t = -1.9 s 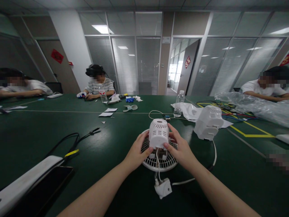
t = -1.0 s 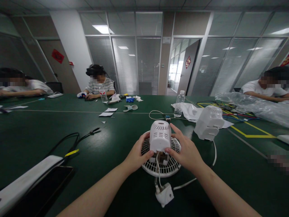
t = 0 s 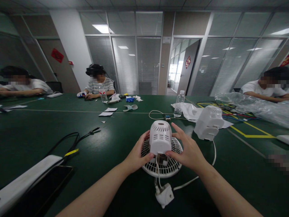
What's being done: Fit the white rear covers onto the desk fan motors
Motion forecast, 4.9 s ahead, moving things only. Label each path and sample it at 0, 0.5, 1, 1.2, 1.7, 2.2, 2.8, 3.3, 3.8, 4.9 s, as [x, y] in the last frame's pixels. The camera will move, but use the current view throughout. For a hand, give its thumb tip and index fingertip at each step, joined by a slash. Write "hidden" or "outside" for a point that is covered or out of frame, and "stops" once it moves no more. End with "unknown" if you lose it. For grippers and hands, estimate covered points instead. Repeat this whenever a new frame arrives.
desk fan motor with white grille and cord: [161, 157] [161, 158] [161, 158] [161, 158] [162, 159] [162, 160] [163, 161] [163, 160] [162, 159] [156, 151]
left hand: [154, 154]/[150, 131] [154, 150]/[149, 130] [155, 151]/[149, 131] [154, 153]/[150, 132] [154, 153]/[151, 132] [156, 156]/[152, 132] [156, 157]/[152, 132] [158, 167]/[150, 130] unknown
right hand: [166, 150]/[172, 123] [165, 148]/[170, 123] [165, 148]/[171, 123] [165, 150]/[171, 123] [165, 154]/[170, 124] [166, 155]/[169, 124] [167, 157]/[169, 125] [167, 156]/[170, 126] [165, 156]/[166, 127] [163, 148]/[166, 125]

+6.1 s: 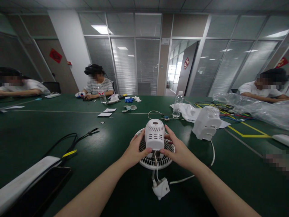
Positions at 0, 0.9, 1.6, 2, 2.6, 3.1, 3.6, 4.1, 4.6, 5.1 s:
left hand: [152, 148]/[147, 129] [152, 151]/[146, 130] [151, 148]/[147, 129] [152, 152]/[147, 129] stops
right hand: [161, 150]/[166, 125] [162, 153]/[165, 126] [162, 153]/[166, 126] [162, 153]/[166, 126] [161, 153]/[167, 126] [161, 154]/[166, 126] [161, 154]/[165, 127] [162, 156]/[165, 127] [161, 155]/[165, 127] [162, 154]/[165, 128]

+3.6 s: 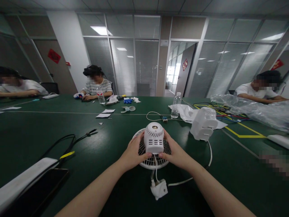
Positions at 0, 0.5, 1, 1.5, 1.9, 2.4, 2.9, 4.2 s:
left hand: [151, 153]/[145, 130] [151, 155]/[145, 131] [151, 155]/[146, 132] [150, 154]/[147, 132] [151, 154]/[146, 132] [151, 153]/[147, 132] [151, 155]/[147, 132] [129, 132]/[127, 128]

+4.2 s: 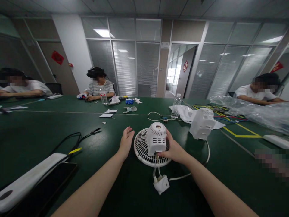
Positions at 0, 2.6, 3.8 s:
white vented rear motor cover: [157, 137] [223, 104] [177, 109]
desk fan motor with white grille and cord: [154, 148] [218, 160] [218, 160]
stack of white rear covers: [202, 124] [202, 124] [173, 123]
right hand: [158, 155]/[165, 127] [216, 107]/[234, 93] [174, 116]/[180, 101]

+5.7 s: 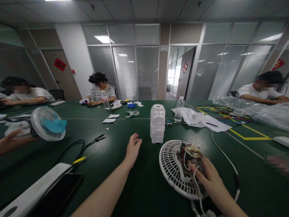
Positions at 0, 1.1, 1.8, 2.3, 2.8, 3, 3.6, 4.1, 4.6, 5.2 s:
white vented rear motor cover: [158, 114] [158, 114] [156, 112] [157, 112] [157, 112] [158, 111] [174, 118] [165, 141] [163, 145] [162, 146]
desk fan motor with white grille and cord: [185, 167] [157, 164] [158, 158] [159, 158] [158, 158] [159, 158] [159, 158] [160, 161] [165, 165] [164, 168]
left hand: [141, 139]/[138, 133] [143, 141]/[144, 139] [140, 141]/[141, 138] [145, 142]/[146, 139] [145, 142]/[146, 139] [145, 142]/[146, 139] [145, 142]/[146, 139] [144, 140]/[142, 136] [163, 167]/[151, 134] [160, 169]/[150, 135]
right hand: [191, 165]/[192, 155] [179, 161]/[172, 146] [156, 117]/[160, 104] [158, 117]/[162, 105] [158, 116]/[167, 104] [159, 115]/[166, 103] [176, 127]/[186, 114] [170, 154]/[178, 136] [167, 156]/[176, 138] [166, 159]/[176, 137]

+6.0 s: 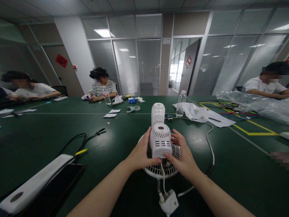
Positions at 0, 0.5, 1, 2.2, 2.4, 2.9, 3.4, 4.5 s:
right hand: [165, 152]/[174, 130] [165, 151]/[171, 130] [165, 151]/[170, 131] [166, 157]/[170, 130] [166, 158]/[170, 131] [165, 159]/[170, 130] [165, 160]/[170, 129] [165, 162]/[170, 129]

